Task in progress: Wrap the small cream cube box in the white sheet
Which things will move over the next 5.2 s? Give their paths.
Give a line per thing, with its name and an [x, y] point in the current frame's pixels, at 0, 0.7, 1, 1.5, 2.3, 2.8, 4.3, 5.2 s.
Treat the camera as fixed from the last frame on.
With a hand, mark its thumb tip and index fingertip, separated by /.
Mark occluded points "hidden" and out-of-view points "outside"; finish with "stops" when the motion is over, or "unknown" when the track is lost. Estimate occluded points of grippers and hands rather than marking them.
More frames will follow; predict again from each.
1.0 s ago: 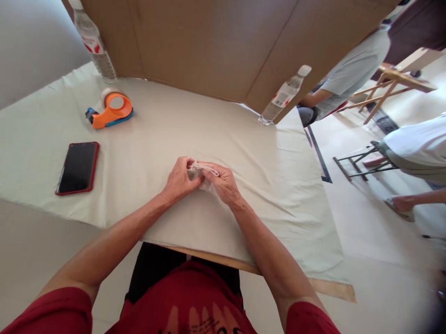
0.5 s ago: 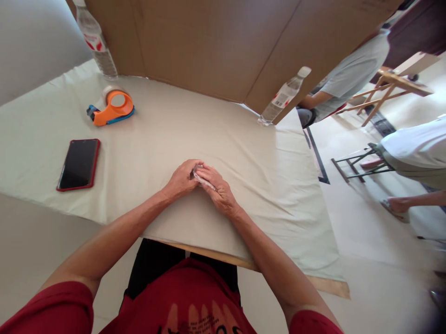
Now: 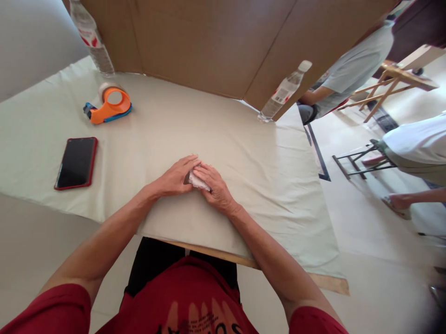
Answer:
small cream cube box: [199, 182] [200, 174] stops
white wrapping sheet: [199, 181] [200, 170] [200, 168] [199, 168] [199, 169] [198, 170] [199, 173] [198, 169]
left hand: [193, 184]/[201, 163] [198, 168]/[198, 166] [196, 166]/[192, 161] [197, 171]/[194, 168] [196, 172]/[196, 168] [195, 174]/[197, 164] [197, 181]/[198, 173] [198, 178]/[195, 154]
right hand: [198, 186]/[190, 172] [200, 175]/[199, 158] [201, 172]/[202, 154] [199, 174]/[208, 160] [199, 174]/[194, 165] [198, 175]/[192, 170] [206, 163]/[199, 163] [201, 172]/[206, 155]

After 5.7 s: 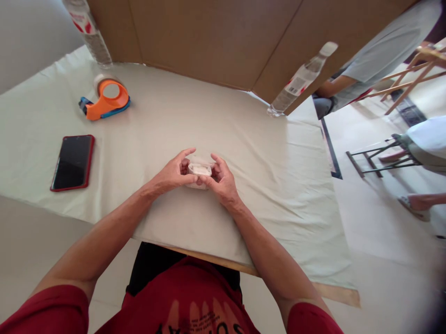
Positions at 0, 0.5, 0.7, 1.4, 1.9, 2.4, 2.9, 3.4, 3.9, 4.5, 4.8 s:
left hand: [200, 179]/[196, 150] [202, 178]/[196, 151] [202, 178]/[197, 151] [202, 180]/[206, 172] [201, 180]/[204, 175] [199, 170]/[200, 169] [199, 169]/[198, 167] [196, 183]/[194, 151] [196, 180]/[195, 149] [176, 150]/[176, 145] [175, 149]/[176, 145]
right hand: [200, 176]/[208, 152] [201, 174]/[208, 155] [206, 170]/[209, 156] [205, 163]/[205, 168] [204, 169]/[203, 174] [200, 172]/[199, 168] [194, 184]/[197, 167] [201, 187]/[208, 150] [196, 186]/[204, 152] [294, 208]/[306, 202] [342, 244]/[351, 242]

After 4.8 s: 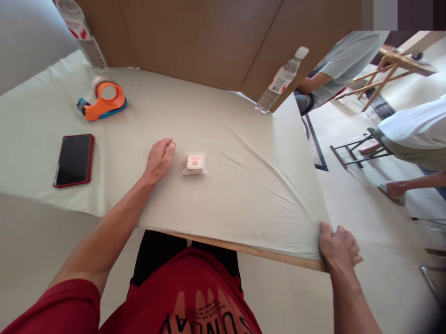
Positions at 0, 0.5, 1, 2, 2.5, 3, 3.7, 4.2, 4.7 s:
left hand: [173, 144]/[173, 142] [182, 156]/[182, 151] [194, 164]/[189, 155] [198, 165]/[194, 159] [198, 165]/[195, 159] [199, 163]/[194, 159] [197, 163]/[193, 154] [194, 160]/[190, 150] [197, 165]/[192, 156]
right hand: [326, 223]/[334, 223] [220, 164]/[217, 157] [214, 153]/[210, 151] [201, 152]/[202, 156] [200, 152]/[202, 157] [202, 152]/[198, 157] [198, 167]/[195, 161] [206, 155]/[200, 147] [207, 153]/[198, 155]

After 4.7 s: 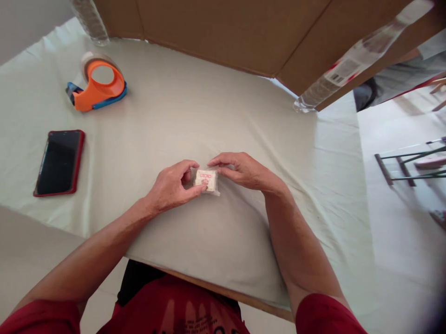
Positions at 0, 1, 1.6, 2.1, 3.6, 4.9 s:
white wrapping sheet: [207, 181] [208, 183] [206, 182] [215, 166] [209, 165] [209, 162]
left hand: [203, 184]/[198, 170] [203, 189]/[205, 163] [203, 189]/[203, 162] [204, 185]/[204, 174] [200, 176]/[187, 167] [194, 175]/[194, 148]
right hand: [218, 168]/[207, 168] [213, 170]/[210, 176] [212, 169]/[213, 174] [229, 139]/[228, 145] [224, 154]/[226, 159] [229, 146]/[228, 150]

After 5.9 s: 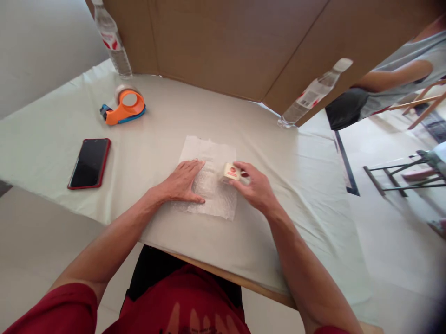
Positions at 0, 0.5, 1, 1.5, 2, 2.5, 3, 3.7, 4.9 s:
small cream cube box: [231, 173] [271, 185] [271, 185] [271, 185] [271, 185] [271, 185] [271, 185] [271, 185] [206, 177]
left hand: [203, 202]/[206, 163] [204, 202]/[208, 165] [203, 202]/[202, 163] [195, 178]/[196, 160] [206, 177]/[212, 163] [198, 174]/[200, 160] [200, 190]/[201, 172] [200, 195]/[201, 171] [198, 196]/[200, 164]
right hand: [222, 181]/[223, 166] [255, 185]/[255, 171] [209, 175]/[212, 161] [218, 171]/[216, 159] [216, 172]/[214, 160] [217, 172]/[215, 161] [221, 172]/[217, 162] [235, 167]/[232, 156] [207, 185]/[207, 167]

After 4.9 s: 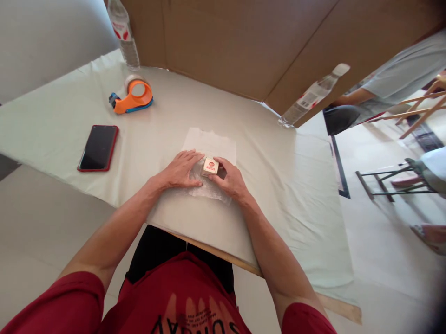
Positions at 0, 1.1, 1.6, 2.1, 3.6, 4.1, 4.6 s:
white wrapping sheet: [207, 164] [206, 161] [209, 155] [213, 155] [209, 170] [212, 155] [208, 157]
left hand: [201, 184]/[204, 156] [201, 172]/[204, 157] [204, 172]/[204, 160] [202, 168]/[199, 170] [207, 164]/[201, 167] [200, 164]/[200, 161] [188, 162]/[187, 162]
right hand: [210, 175]/[211, 158] [214, 185]/[209, 185] [218, 168]/[217, 170] [215, 169]/[215, 171] [220, 167]/[214, 166] [208, 174]/[201, 171] [205, 174]/[200, 169]

